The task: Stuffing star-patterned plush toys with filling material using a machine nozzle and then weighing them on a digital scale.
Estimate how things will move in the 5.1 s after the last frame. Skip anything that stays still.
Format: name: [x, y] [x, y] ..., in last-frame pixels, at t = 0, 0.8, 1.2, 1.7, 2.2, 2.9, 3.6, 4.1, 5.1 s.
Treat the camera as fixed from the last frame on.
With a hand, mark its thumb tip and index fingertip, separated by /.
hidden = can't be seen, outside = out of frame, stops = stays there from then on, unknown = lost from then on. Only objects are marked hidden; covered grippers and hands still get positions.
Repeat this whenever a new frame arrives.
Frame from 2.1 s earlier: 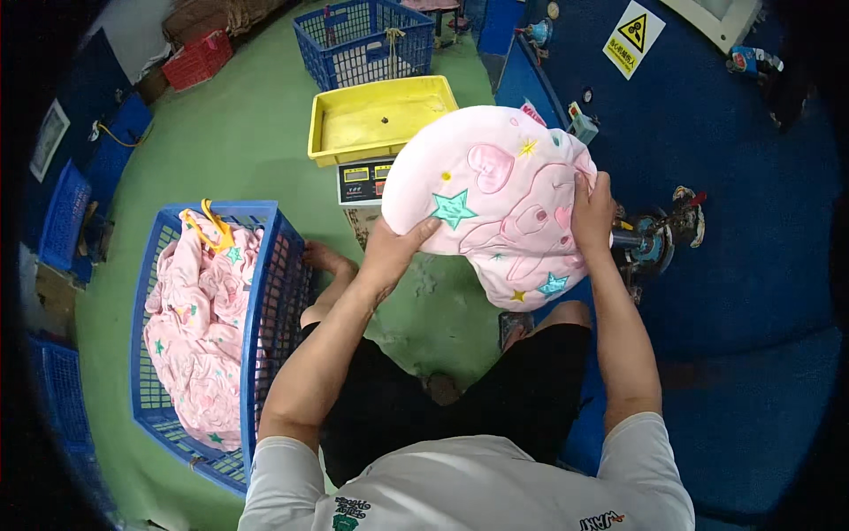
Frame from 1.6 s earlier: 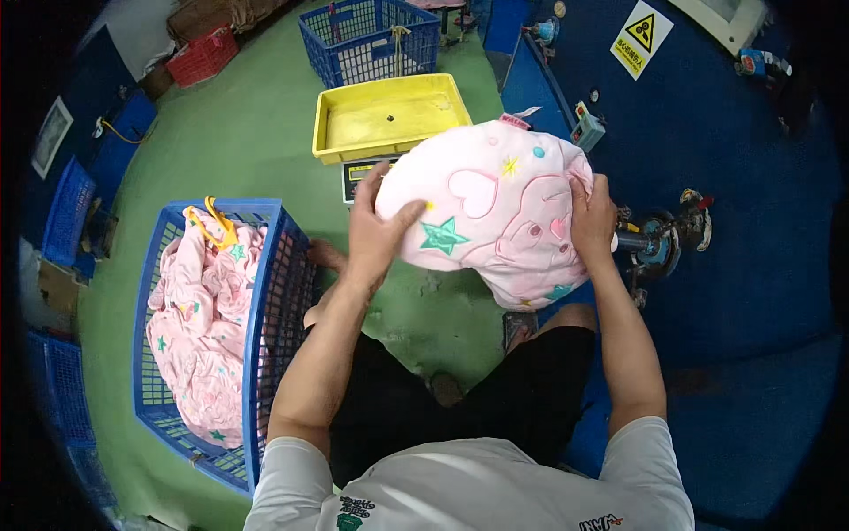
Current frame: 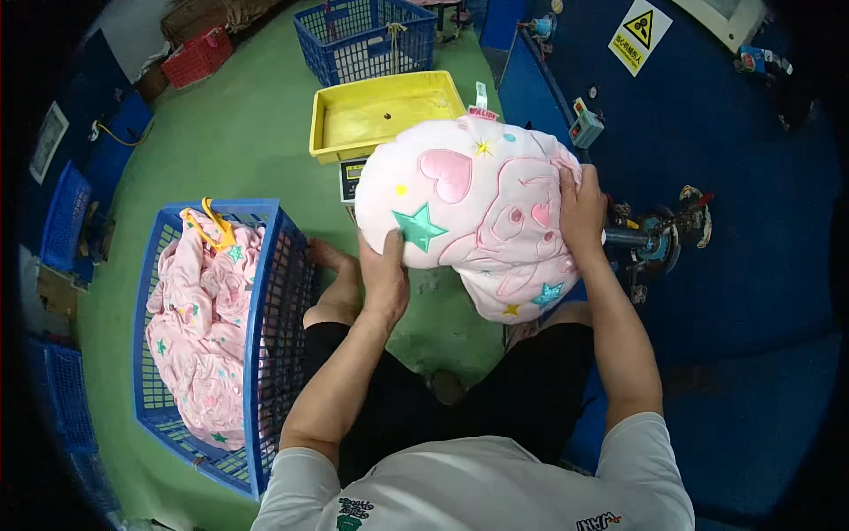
pink star-patterned plush pillow: [478, 212] [483, 169] [447, 170] [450, 167] [438, 270] [470, 255] [427, 185] [438, 149] [380, 99]
left hand: [399, 234]/[386, 212] [463, 173]/[454, 170] [426, 206]/[415, 198] [395, 171]/[393, 158] [384, 283]/[378, 231] [432, 246]/[402, 209] [414, 243]/[417, 234] [396, 218]/[392, 182] [360, 201]/[368, 208]
right hand: [561, 173]/[571, 183] [562, 158]/[563, 168] [533, 160]/[537, 166] [539, 156]/[544, 160] [465, 211]/[474, 196] [490, 229]/[518, 219] [492, 196]/[516, 213] [500, 204]/[518, 218] [475, 215]/[492, 204]

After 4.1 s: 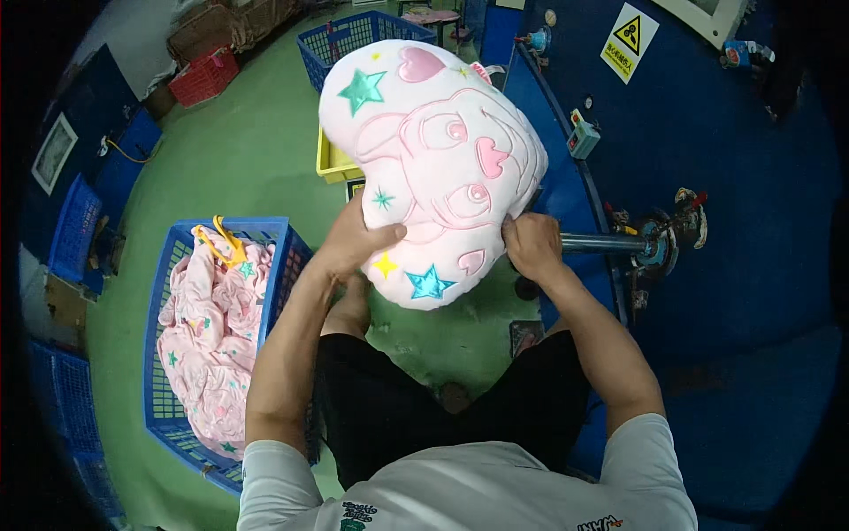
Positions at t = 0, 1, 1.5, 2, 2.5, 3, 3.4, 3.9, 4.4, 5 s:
pink star-patterned plush pillow: [438, 166] [382, 120] [382, 120] [382, 120] [375, 129] [371, 275] [405, 228] [397, 228] [434, 294] [447, 263]
left hand: [399, 233]/[395, 199] [365, 219]/[374, 225] [406, 317]/[407, 319] [406, 218]/[405, 218] [356, 164]/[372, 155] [347, 312]/[371, 301] [381, 274]/[397, 262] [371, 275]/[391, 263] [479, 348]/[473, 336] [476, 335]/[469, 315]
right hand: [497, 217]/[516, 230] [474, 228]/[491, 217] [482, 213]/[491, 196] [475, 82]/[488, 93] [413, 126]/[433, 115] [413, 337]/[427, 310] [451, 292]/[473, 271] [455, 283]/[470, 272] [527, 270]/[537, 279] [548, 284]/[555, 301]

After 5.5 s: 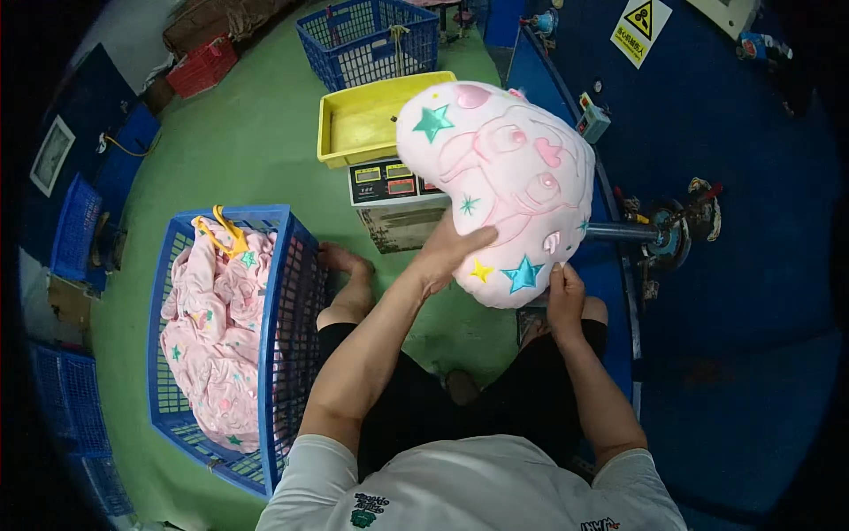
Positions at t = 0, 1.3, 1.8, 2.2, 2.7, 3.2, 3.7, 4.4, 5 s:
pink star-patterned plush pillow: [511, 186] [394, 104] [394, 104] [394, 104] [386, 117] [416, 239] [430, 225] [496, 213] [390, 185]
left hand: [481, 231]/[474, 209] [384, 194]/[384, 194] [416, 309]/[414, 306] [418, 248]/[411, 240] [368, 158]/[372, 150] [401, 289]/[413, 278] [431, 270]/[435, 262] [513, 285]/[499, 263] [354, 228]/[363, 221]
right hand: [549, 267]/[542, 279] [526, 193]/[542, 206] [498, 119]/[512, 119] [471, 56]/[478, 75] [437, 94]/[447, 108] [490, 244]/[495, 233] [497, 279]/[514, 266] [582, 272]/[586, 278] [442, 234]/[453, 243]

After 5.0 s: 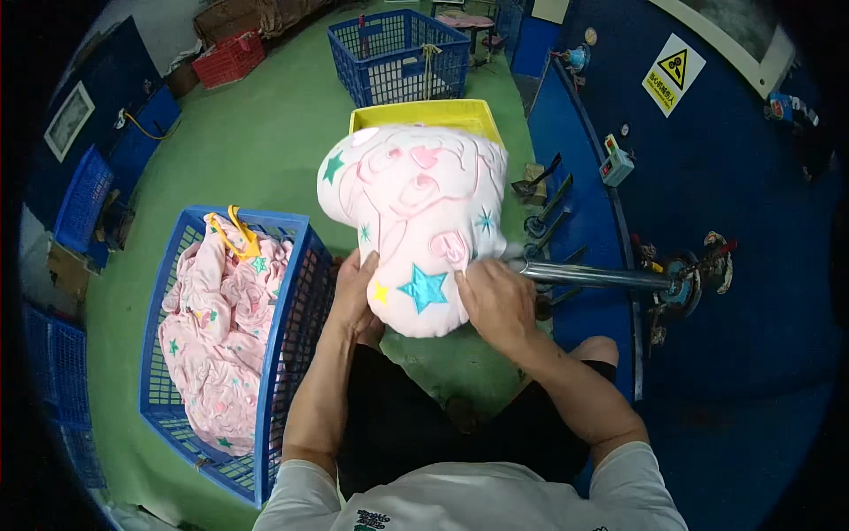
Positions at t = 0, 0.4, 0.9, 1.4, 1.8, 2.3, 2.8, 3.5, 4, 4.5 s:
pink star-patterned plush pillow: [419, 212] [428, 133] [426, 130] [426, 130] [421, 130] [351, 210] [348, 369] [359, 382] [364, 386] [358, 375]
left hand: [379, 253]/[388, 246] [413, 186]/[403, 174] [430, 343]/[427, 336] [436, 337]/[431, 327] [431, 334]/[426, 323] [251, 281]/[228, 252] [346, 354]/[327, 317] [367, 352]/[341, 315] [377, 381]/[370, 348] [326, 411]/[347, 401]
right hand: [470, 270]/[481, 281] [487, 147]/[498, 156] [518, 141]/[516, 158] [522, 137]/[516, 152] [490, 121]/[488, 136] [372, 257]/[375, 247] [382, 399]/[384, 395] [399, 438]/[405, 442] [393, 335]/[380, 299] [350, 416]/[346, 360]

